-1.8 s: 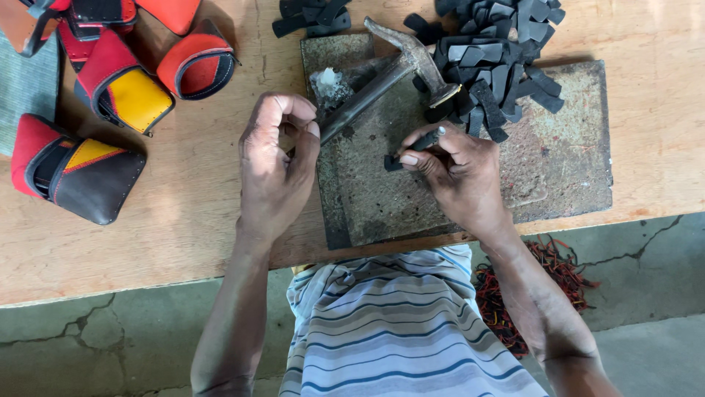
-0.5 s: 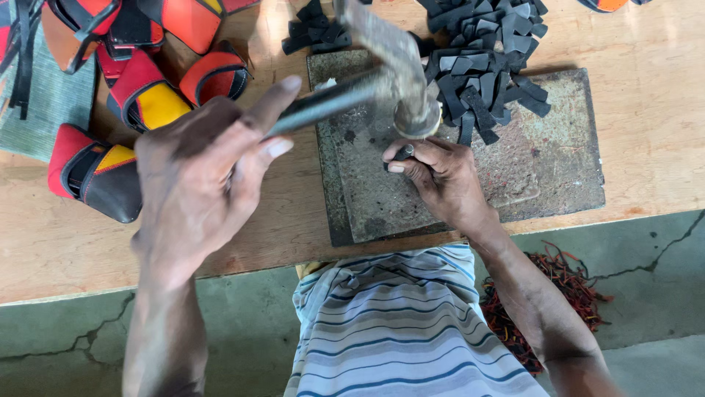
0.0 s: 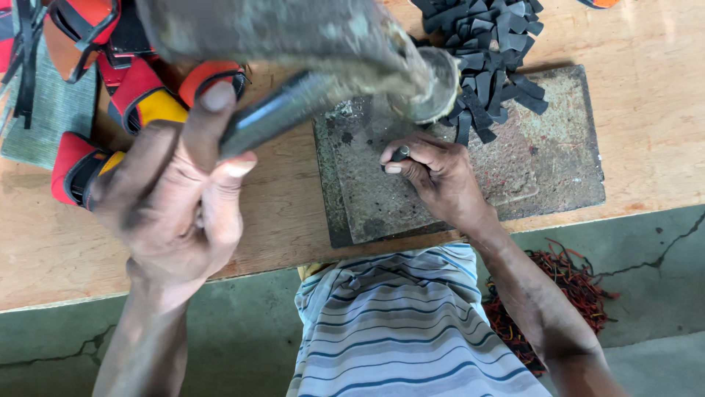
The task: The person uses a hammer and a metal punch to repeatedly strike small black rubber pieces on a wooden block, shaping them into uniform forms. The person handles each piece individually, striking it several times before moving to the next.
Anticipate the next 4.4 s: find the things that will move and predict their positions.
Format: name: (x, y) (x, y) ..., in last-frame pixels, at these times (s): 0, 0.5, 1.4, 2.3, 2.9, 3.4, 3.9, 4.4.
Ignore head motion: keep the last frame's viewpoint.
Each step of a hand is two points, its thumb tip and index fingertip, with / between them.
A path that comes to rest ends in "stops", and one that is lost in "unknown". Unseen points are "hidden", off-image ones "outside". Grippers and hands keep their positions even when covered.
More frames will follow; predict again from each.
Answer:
metal claw hammer: (314, 88) (354, 154) (371, 94) stops
dark metal punch: (399, 154) (411, 146) (435, 131) (479, 144) (498, 145) (502, 140) (458, 147) (421, 140)
small black rubber piece: (386, 168) (391, 166) (402, 163) hidden hidden hidden hidden hidden
left hand: (250, 164)/(241, 115) (271, 174)/(293, 136) (388, 167)/(379, 154) (425, 108)/(429, 89) (470, 114)/(474, 98) (433, 139)/(430, 130) (394, 174)/(389, 117) (381, 188)/(346, 118)
right hand: (399, 163)/(390, 153) (397, 169)/(388, 166) (420, 141)/(419, 132) (464, 151)/(464, 143) (483, 150)/(484, 141) (492, 144)/(487, 138) (441, 155)/(442, 143) (401, 154)/(402, 143)

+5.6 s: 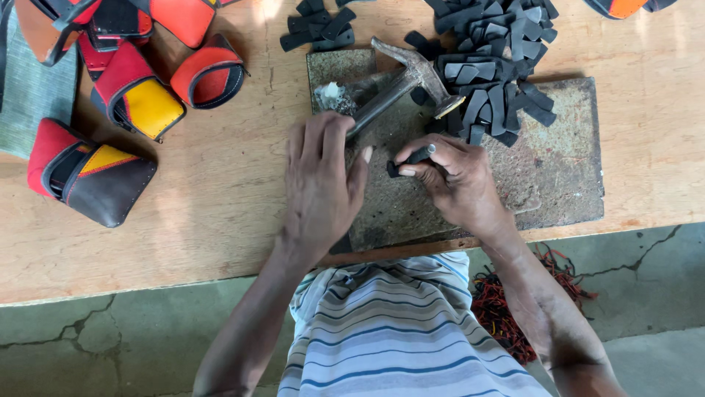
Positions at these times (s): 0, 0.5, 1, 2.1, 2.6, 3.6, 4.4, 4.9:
metal claw hammer: (374, 106) (379, 86) (372, 120) (375, 44) (387, 91) (374, 100) stops
dark metal punch: (418, 156) (419, 153) hidden (425, 144) (461, 131) (453, 142) (428, 151) (421, 159)
left hand: (362, 153)/(348, 123) (352, 112)/(345, 100) (313, 164)/(322, 121) (329, 117)/(319, 73) (380, 125)/(377, 106) (403, 189)/(399, 136) (394, 184)/(379, 126) (355, 169)/(356, 132)
right hand: (407, 169)/(402, 157) (410, 165)/(401, 155) (404, 171)/(402, 159) (406, 164)/(404, 155) (445, 136)/(442, 130) (429, 156)/(430, 143) (408, 163)/(407, 153) (412, 167)/(400, 159)

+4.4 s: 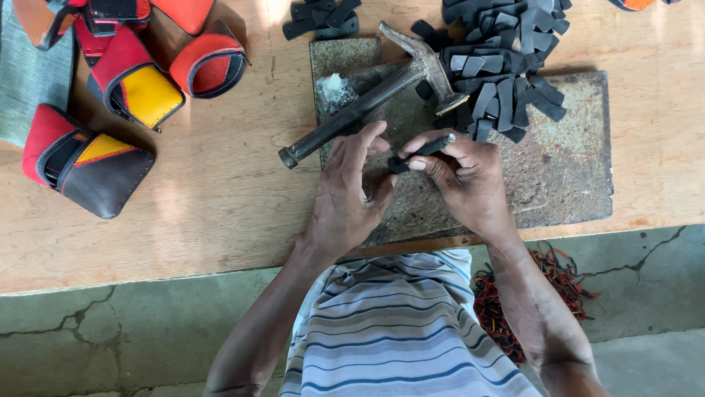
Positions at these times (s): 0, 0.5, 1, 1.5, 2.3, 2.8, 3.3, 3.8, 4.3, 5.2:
metal claw hammer: (376, 95) (376, 95) (376, 98) (377, 92) (351, 86) (334, 87) (385, 70) (382, 99) stops
dark metal punch: (430, 148) (422, 156) (417, 155) (420, 148) (414, 155) (416, 156) (438, 140) (439, 151) (435, 157) (470, 161)
left hand: (395, 181)/(380, 121) (356, 165)/(357, 127) (349, 122)/(335, 90) (361, 119)/(340, 105) (278, 155)/(273, 99) (251, 153)/(256, 128) (360, 110)/(348, 82) (406, 189)/(404, 150) (399, 179)/(401, 151) (395, 155)/(402, 147)
right hand: (409, 159)/(408, 150) (413, 163)/(401, 156) (414, 169)/(400, 160) (413, 164)/(398, 157) (416, 169)/(404, 159) (414, 171)/(407, 163) (413, 159)/(409, 152) (415, 163)/(413, 153) (410, 165)/(423, 150) (455, 167)/(459, 159)

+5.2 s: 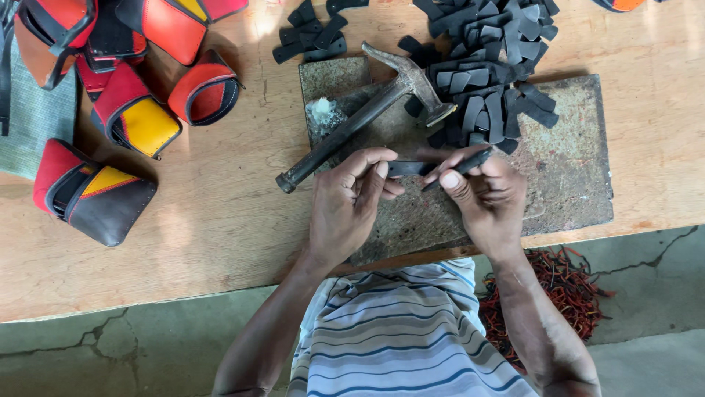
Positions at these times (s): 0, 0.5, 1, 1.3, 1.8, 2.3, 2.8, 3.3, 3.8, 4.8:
dark metal punch: (460, 169) (461, 164) (464, 190) (472, 184) (478, 184) (480, 185) (487, 176) (446, 158) (421, 167) (399, 172)
small black rubber piece: (408, 169) (420, 170) (333, 37) stops
small black rubber piece: hidden hidden hidden hidden hidden hidden hidden (393, 170) (386, 184) (384, 186)
left hand: (386, 165)/(394, 157) (394, 190)/(412, 151) (444, 102)/(475, 65) (463, 126)/(475, 112) (468, 144)/(468, 136) (484, 138)/(488, 128) (421, 177)/(426, 160) (390, 185)/(386, 128) (391, 200)/(371, 135) (341, 162)/(318, 134)
right hand: (446, 176)/(450, 167) (443, 175)/(451, 169) (443, 201)/(447, 189) (452, 194)/(456, 184) (463, 191)/(465, 182) (468, 190)/(468, 181) (471, 183)/(474, 170) (428, 170)/(434, 149) (405, 178)/(411, 162) (409, 185)/(393, 172)

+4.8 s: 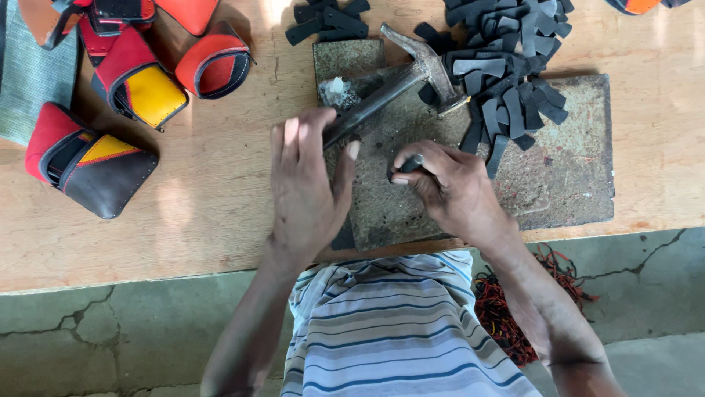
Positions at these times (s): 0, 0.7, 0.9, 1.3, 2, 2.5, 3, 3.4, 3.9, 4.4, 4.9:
metal claw hammer: (381, 96) (374, 91) (352, 80) (377, 118) (351, 97) (322, 69) (362, 51) (360, 86) stops
dark metal punch: (409, 164) (416, 155) (417, 160) (416, 155) (413, 159) (411, 166) (435, 139) (423, 160) (426, 157) (447, 159) (468, 130)
small black rubber piece: (392, 175) (392, 175) (392, 175) (392, 175) (392, 175) (392, 175) (406, 166) (397, 167) (409, 184) (418, 185) (414, 181)
left hand: (351, 151)/(330, 120) (349, 126)/(332, 109) (329, 124)/(311, 111) (298, 168)/(306, 115) (236, 154)/(280, 110) (240, 142)/(271, 87) (324, 101)/(323, 64) (390, 180)/(390, 157) (385, 176)/(391, 163) (417, 181)/(418, 162) (414, 182)/(416, 163)
right hand: (417, 179)/(403, 164) (411, 169)/(403, 160) (403, 169)/(404, 160) (406, 170)/(398, 154) (407, 172)/(404, 164) (405, 174)/(400, 165) (406, 160)/(408, 153) (405, 172)/(406, 159) (402, 168)/(414, 160) (426, 167)/(430, 154) (444, 149)/(446, 137)

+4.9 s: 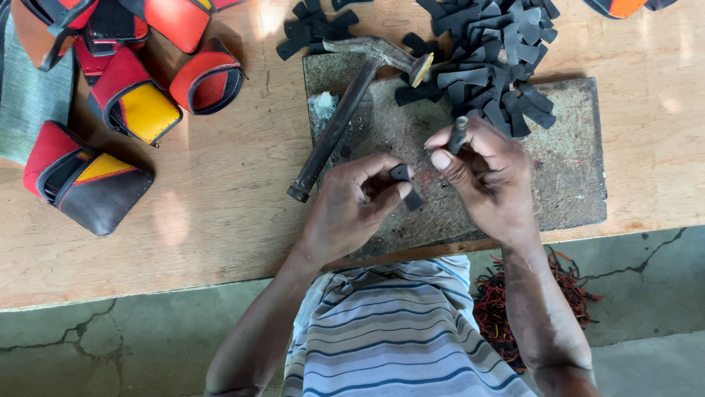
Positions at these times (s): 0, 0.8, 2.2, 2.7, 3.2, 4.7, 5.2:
metal claw hammer: (348, 103) (348, 103) (348, 103) (348, 103) (348, 103) (332, 85) (362, 125)
dark metal punch: (457, 137) (490, 138) (423, 157) (421, 152) (417, 153) (409, 161) hidden
small black rubber piece: (407, 187) (408, 174) (391, 172) (391, 172) (391, 172) hidden hidden
left hand: (407, 189)/(407, 170) (403, 187)/(416, 116) (306, 153)/(300, 115) (314, 149)/(312, 115) (313, 147)/(306, 115) (269, 189)/(303, 134) (266, 165)/(281, 122)
right hand: (434, 156)/(436, 144) (466, 146)/(474, 132) (405, 169)/(400, 162) (398, 169)/(400, 160) (403, 168)/(400, 159) (412, 173)/(397, 163) (415, 172)/(399, 157)

